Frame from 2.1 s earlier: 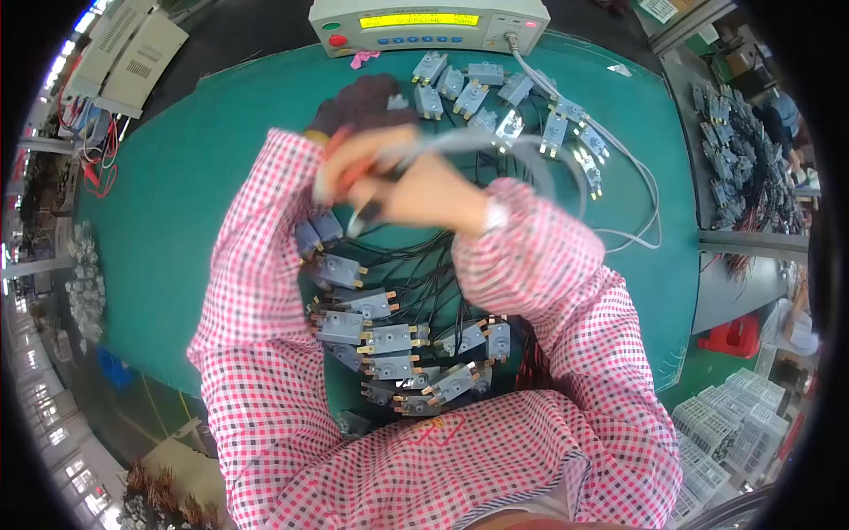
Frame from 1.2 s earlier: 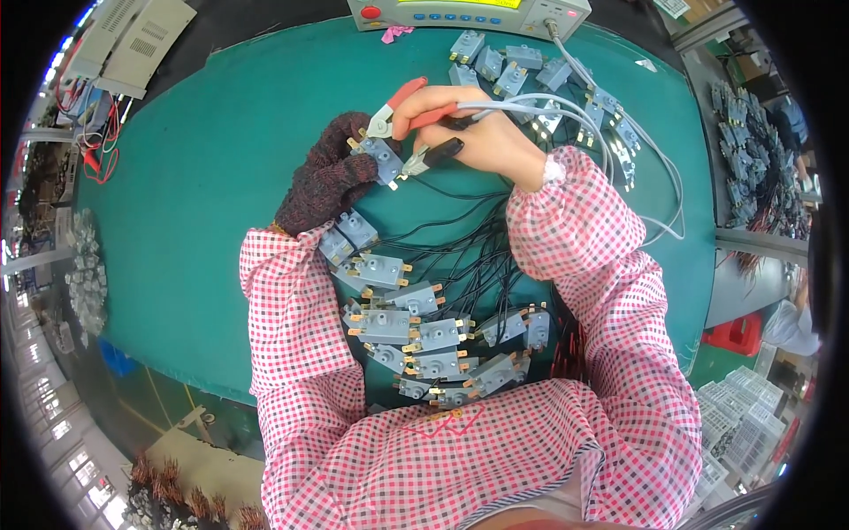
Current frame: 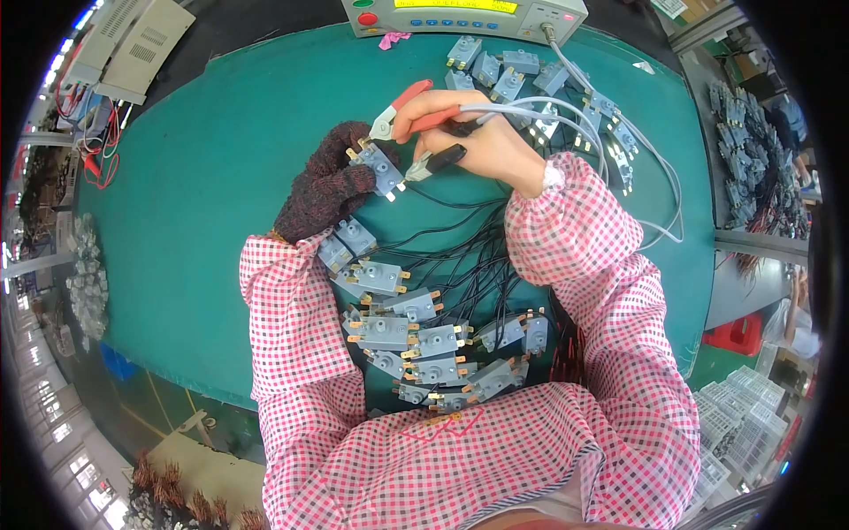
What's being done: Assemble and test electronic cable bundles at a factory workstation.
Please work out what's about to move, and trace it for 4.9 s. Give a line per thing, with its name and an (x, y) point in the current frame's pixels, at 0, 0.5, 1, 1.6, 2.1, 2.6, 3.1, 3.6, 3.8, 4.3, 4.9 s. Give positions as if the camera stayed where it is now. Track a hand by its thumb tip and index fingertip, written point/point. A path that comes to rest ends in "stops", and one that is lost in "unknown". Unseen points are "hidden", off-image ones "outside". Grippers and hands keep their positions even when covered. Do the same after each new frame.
red and black test clips with gray leads: (423, 129) (421, 133) (417, 138) (412, 141) (413, 140) (495, 71) (548, 51) (466, 66) (424, 110) (426, 127) (416, 130)
gray switch module with black wire: (378, 170) (379, 168) (379, 170) (379, 171) (381, 170) (387, 128) (390, 133) (392, 136) (373, 144) (374, 153) (377, 155)
left hand: (370, 173)/(374, 134) (368, 172)/(369, 133) (371, 172)/(374, 136) (375, 166)/(376, 133) (377, 166)/(379, 136) (389, 129)/(384, 95) (402, 130)/(395, 133) (380, 111)/(380, 97) (354, 124)/(375, 101) (348, 133)/(368, 102) (357, 135)/(371, 101)
right hand: (427, 141)/(403, 137) (426, 149)/(398, 138) (421, 149)/(393, 138) (416, 156)/(390, 147) (416, 156)/(390, 146) (496, 60)/(466, 45) (554, 38)/(551, 23) (476, 50)/(455, 50) (423, 116)/(403, 112) (430, 134)/(404, 124) (418, 141)/(394, 130)

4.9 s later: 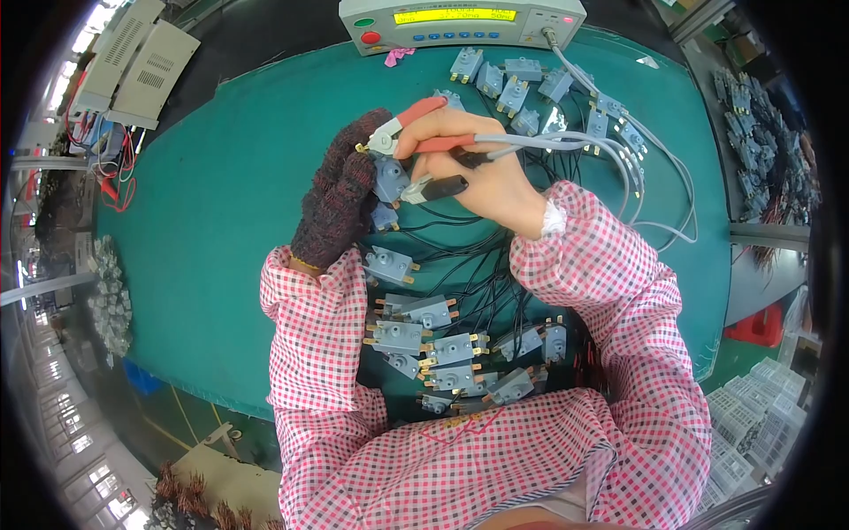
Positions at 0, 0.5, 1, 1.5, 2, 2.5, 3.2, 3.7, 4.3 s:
red and black test clips with gray leads: (424, 151) (361, 262) (446, 126) (434, 147) (422, 163) (364, 264) (431, 136) stops
gray switch module with black wire: (389, 178) (389, 221) (390, 262) stops
gray switch module with black wire: (448, 99) (448, 99) (394, 173) (392, 185) (387, 190) (380, 205) (368, 228) stops
gray switch module with black wire: (467, 62) (467, 62) (467, 62) (467, 62) (467, 62) (467, 58) (388, 167) (394, 174) (395, 174)
left hand: (367, 158)/(379, 122) (422, 85)/(407, 85) (388, 180)/(388, 136) (389, 194)/(394, 143) (385, 200)/(382, 142) (465, 63)/(436, 46) (381, 181)/(383, 138) (391, 194)/(393, 139) (397, 189)/(401, 139)
right hand: (427, 162)/(404, 152) (390, 275)/(373, 276) (455, 135)/(424, 132) (440, 154)/(416, 155) (431, 178)/(409, 171) (393, 277)/(375, 278) (434, 147)/(414, 143) (437, 149)/(416, 148) (445, 154)/(420, 148)

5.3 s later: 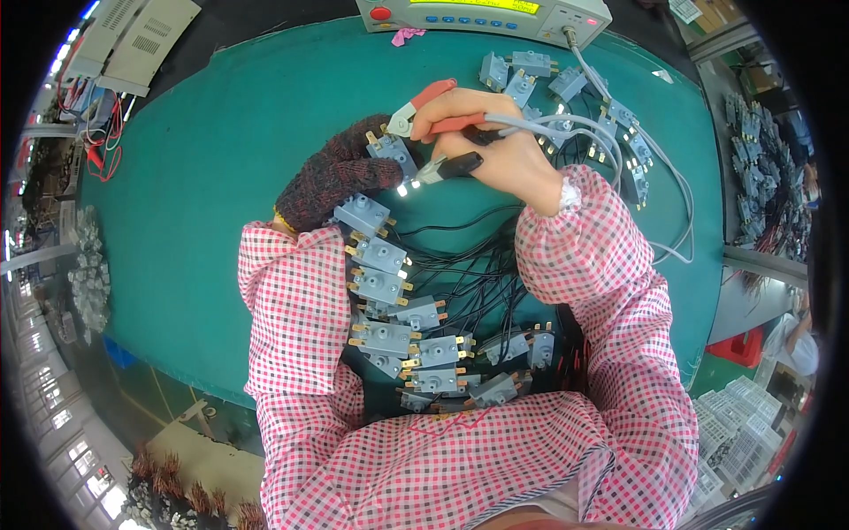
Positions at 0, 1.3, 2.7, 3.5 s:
red and black test clips with gray leads: (439, 132) (374, 196) (459, 132) (444, 153)
gray switch module with black wire: (393, 158) hidden (392, 220) (392, 220)
gray switch module with black wire: (494, 72) (494, 66) (414, 168) (420, 185)
left hand: (388, 175)/(395, 126) (493, 62)/(475, 54) (442, 130)/(463, 101) (406, 190)/(427, 144)
right hand: (445, 142)/(424, 131) (400, 214)/(383, 208) (463, 148)/(440, 141) (452, 177)/(429, 166)

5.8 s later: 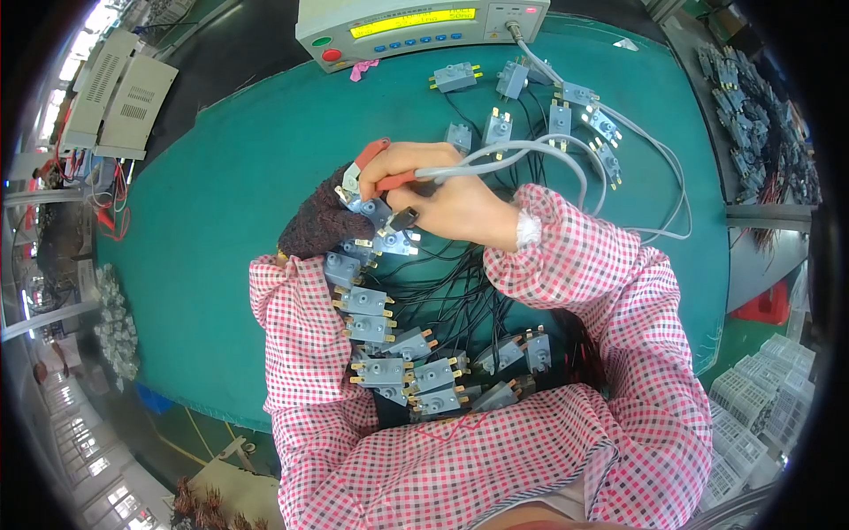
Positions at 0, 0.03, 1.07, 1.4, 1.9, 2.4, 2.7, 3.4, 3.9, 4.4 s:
red and black test clips with gray leads: (387, 185) (387, 186) (396, 167) (394, 170) (391, 174) (390, 174) (389, 171) (453, 87) (447, 89) (388, 175)
gray switch module with black wire: (459, 138) (459, 138) hidden hidden hidden hidden hidden hidden hidden (357, 216)
left hand: (375, 238)/(374, 158) (375, 237)/(374, 159) (373, 224)/(384, 171) (375, 223)/(387, 174) (380, 216)/(386, 172) (381, 217)/(388, 173) (384, 205)/(387, 160) (401, 60)/(348, 53) (399, 115)/(368, 108) (351, 208)/(370, 189)
right hand: (392, 193)/(374, 191) (390, 194)/(372, 192) (392, 177)/(377, 175) (396, 189)/(377, 178) (397, 189)/(375, 182) (393, 187)/(374, 183) (394, 188)/(372, 181) (453, 93)/(450, 87) (448, 90)/(445, 85) (396, 186)/(369, 184)

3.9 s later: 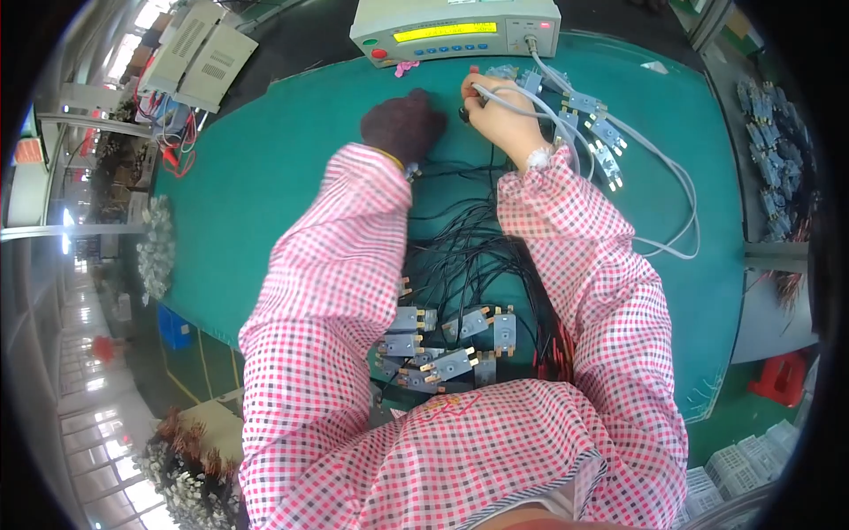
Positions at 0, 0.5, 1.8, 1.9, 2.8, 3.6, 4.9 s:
red and black test clips with gray leads: (471, 93) (399, 150) (398, 160) (399, 160) (407, 150) (404, 150) (536, 39)
gray switch module with black wire: hidden (378, 181) (369, 181) (370, 182) (376, 174) (374, 179) (457, 149)
left hand: (430, 111)/(408, 102) (376, 178)/(396, 168) (361, 159)/(353, 144) (364, 160)/(354, 148) (392, 156)/(382, 156) (390, 159)/(377, 160) (435, 174)/(479, 142)
right hand: (472, 93)/(470, 89) (404, 160)/(384, 155) (399, 171)/(383, 165) (400, 171)/(385, 165) (407, 165)/(394, 156) (405, 164)/(391, 156) (531, 28)/(519, 16)

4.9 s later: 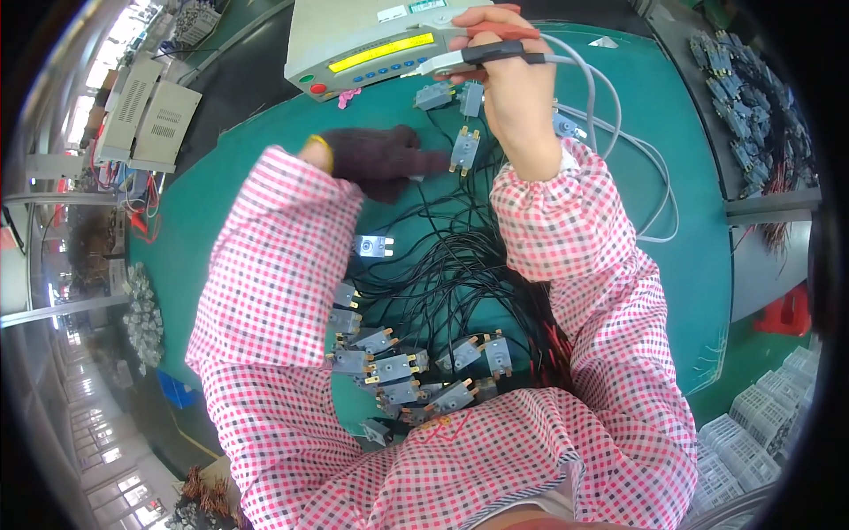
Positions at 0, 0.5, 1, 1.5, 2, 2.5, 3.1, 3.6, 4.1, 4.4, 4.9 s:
red and black test clips with gray leads: (478, 44) (391, 139) (361, 195) (361, 195) (365, 188) (361, 189) (322, 233) (388, 166) (374, 187) stops
gray switch module with black wire: (417, 172) (341, 204) (345, 201) (349, 201) (355, 201) (350, 198) (331, 260) (334, 252) stops
gray switch module with yellow-green terminals: (434, 95) (434, 95) (434, 95) (434, 95) (434, 95) (434, 95) (434, 95) (391, 147) (347, 207) (352, 203) (352, 201)
left hand: (399, 201)/(438, 159) (328, 199)/(353, 169) (341, 208)/(332, 168) (348, 207)/(335, 166) (340, 208)/(338, 166) (341, 211)/(341, 165) (320, 150)/(349, 142) (363, 152)/(381, 129) (352, 222)/(359, 177) (357, 219)/(361, 172) (363, 216)/(363, 172)
right hand: (471, 33)/(456, 22) (388, 144)/(371, 139) (363, 203)/(343, 193) (364, 202)/(342, 192) (370, 194)/(349, 186) (363, 196)/(349, 190) (341, 250)/(324, 245) (383, 184)/(370, 174) (372, 193)/(359, 186) (383, 190)/(368, 191) (381, 192)/(362, 186)

